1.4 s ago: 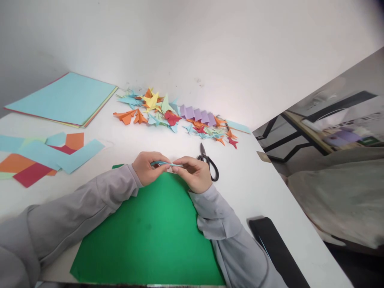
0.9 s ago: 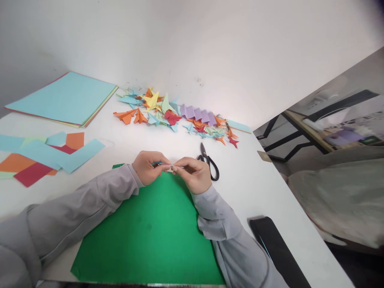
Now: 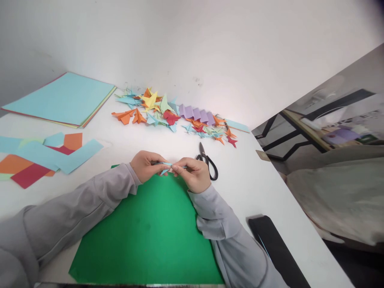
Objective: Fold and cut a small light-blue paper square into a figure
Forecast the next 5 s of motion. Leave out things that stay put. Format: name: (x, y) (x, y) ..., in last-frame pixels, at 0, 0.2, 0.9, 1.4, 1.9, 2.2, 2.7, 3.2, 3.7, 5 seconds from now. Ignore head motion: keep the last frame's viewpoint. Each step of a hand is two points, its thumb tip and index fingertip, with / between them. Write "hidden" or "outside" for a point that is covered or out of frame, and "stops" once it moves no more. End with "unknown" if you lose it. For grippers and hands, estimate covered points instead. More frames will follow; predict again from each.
left hand: (172, 167)/(171, 170) (173, 168)/(172, 168) (173, 165)/(168, 164) (172, 164)/(167, 161) (172, 166)/(171, 167) stops
right hand: (172, 166)/(172, 171) (171, 168)/(170, 165) (171, 164)/(175, 167) (171, 166)/(175, 166) (169, 171)/(169, 169) (168, 168)/(168, 168) (169, 168)/(168, 167) (169, 168)/(170, 168) (171, 166)/(170, 164) (176, 159)/(176, 163)

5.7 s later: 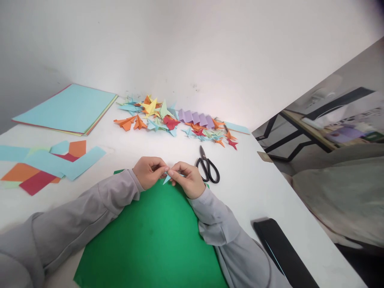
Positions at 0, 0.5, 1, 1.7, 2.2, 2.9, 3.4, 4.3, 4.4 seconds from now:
small light-blue folded paper figure: (167, 175) (168, 165) (171, 165) (171, 169) (169, 165) (166, 164) (166, 161) (163, 159) (163, 159)
left hand: (170, 169)/(167, 174) (176, 179)/(171, 167) (175, 171)/(167, 168) (172, 159)/(163, 169) (174, 174)/(168, 164) (172, 169)/(165, 167) (172, 169)/(166, 162) (172, 163)/(162, 160) (171, 163)/(162, 159)
right hand: (168, 172)/(170, 176) (174, 164)/(174, 170) (172, 168)/(172, 174) (173, 166)/(175, 170) (173, 164)/(173, 166) (174, 165)/(180, 164) (172, 168)/(174, 167) (178, 171)/(168, 170) (178, 173)/(170, 172)

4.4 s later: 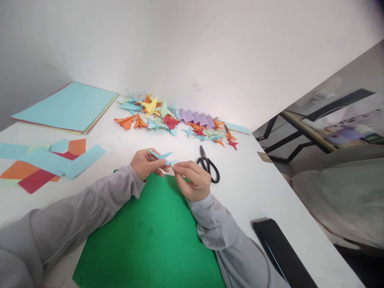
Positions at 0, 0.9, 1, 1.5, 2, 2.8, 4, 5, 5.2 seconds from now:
left hand: (171, 162)/(162, 159) (174, 167)/(171, 163) (174, 168)/(171, 163) (175, 168)/(172, 163) (174, 166)/(169, 161) stops
right hand: (178, 172)/(170, 172) (174, 167)/(176, 168) (174, 167)/(177, 169) (177, 162)/(177, 168) (177, 163)/(176, 162) (176, 163)/(175, 162) (172, 165)/(172, 164) (172, 166)/(178, 156) (181, 157)/(177, 164)

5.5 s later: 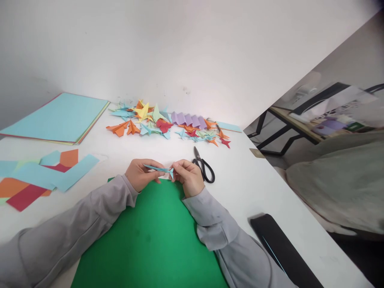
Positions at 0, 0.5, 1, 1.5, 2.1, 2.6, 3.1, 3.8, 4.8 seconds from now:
small light-blue folded paper figure: (162, 170) (162, 169) (155, 161) (155, 161) (158, 164) (159, 172) (157, 175) (168, 170) (165, 148)
left hand: (169, 175)/(166, 170) (169, 172)/(165, 168) (163, 165)/(159, 161) (163, 165)/(159, 161) (164, 168)/(158, 168) (169, 179)/(165, 173) (167, 181)/(164, 179) (169, 165)/(165, 167) (158, 149)/(152, 151)
right hand: (172, 164)/(171, 169) (171, 162)/(172, 171) (167, 167)/(170, 180) (172, 161)/(174, 176) (178, 161)/(178, 161) (165, 172)/(167, 173) (162, 173)/(167, 180) (170, 164)/(172, 170) (175, 155)/(173, 157)

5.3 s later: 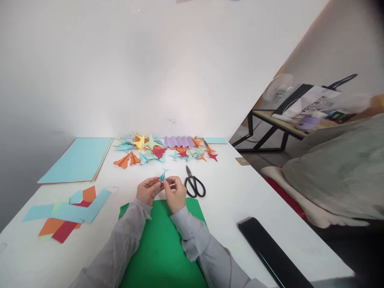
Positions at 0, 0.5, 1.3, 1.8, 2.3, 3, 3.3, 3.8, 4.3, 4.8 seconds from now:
small light-blue folded paper figure: (163, 176) (163, 178) (164, 179) (163, 183) (166, 185) (165, 186) (160, 183) (164, 188) (163, 187) (159, 182)
left hand: (161, 182)/(158, 179) (162, 183)/(160, 180) (162, 184)/(162, 180) (164, 185)/(162, 183) (164, 191)/(168, 185) (165, 191)/(166, 185) (164, 188)/(162, 183) (166, 193)/(164, 188) (165, 191)/(163, 188) (161, 186)/(158, 182)
right hand: (165, 181)/(166, 181) (168, 182)/(166, 179) (165, 182)/(164, 182) (165, 185)/(164, 186) (168, 187)/(168, 191) (166, 186)/(168, 192) (167, 182)/(168, 183) (170, 178)/(169, 182) (171, 177)/(170, 180) (165, 182)/(166, 182)

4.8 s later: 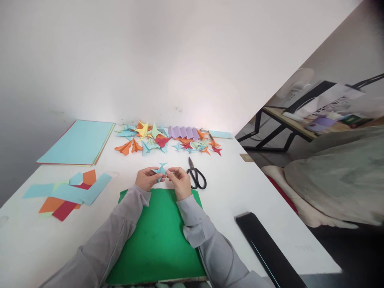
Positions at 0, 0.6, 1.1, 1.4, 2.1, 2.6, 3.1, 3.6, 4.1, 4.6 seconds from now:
small light-blue folded paper figure: (161, 170) (166, 173) (162, 171) (159, 167) (158, 168) (160, 169) (156, 169) stops
left hand: (164, 174)/(160, 170) (169, 180)/(164, 174) (168, 177)/(164, 170) (161, 171)/(159, 169) (161, 172)/(160, 170) (163, 172)/(161, 173) (162, 171)/(159, 170) stops
right hand: (168, 171)/(169, 171) (166, 175)/(166, 179) (165, 174)/(163, 174) (170, 173)/(169, 171) (167, 176)/(164, 174) (168, 174)/(166, 174) (164, 179)/(160, 178) (162, 182)/(157, 178) stops

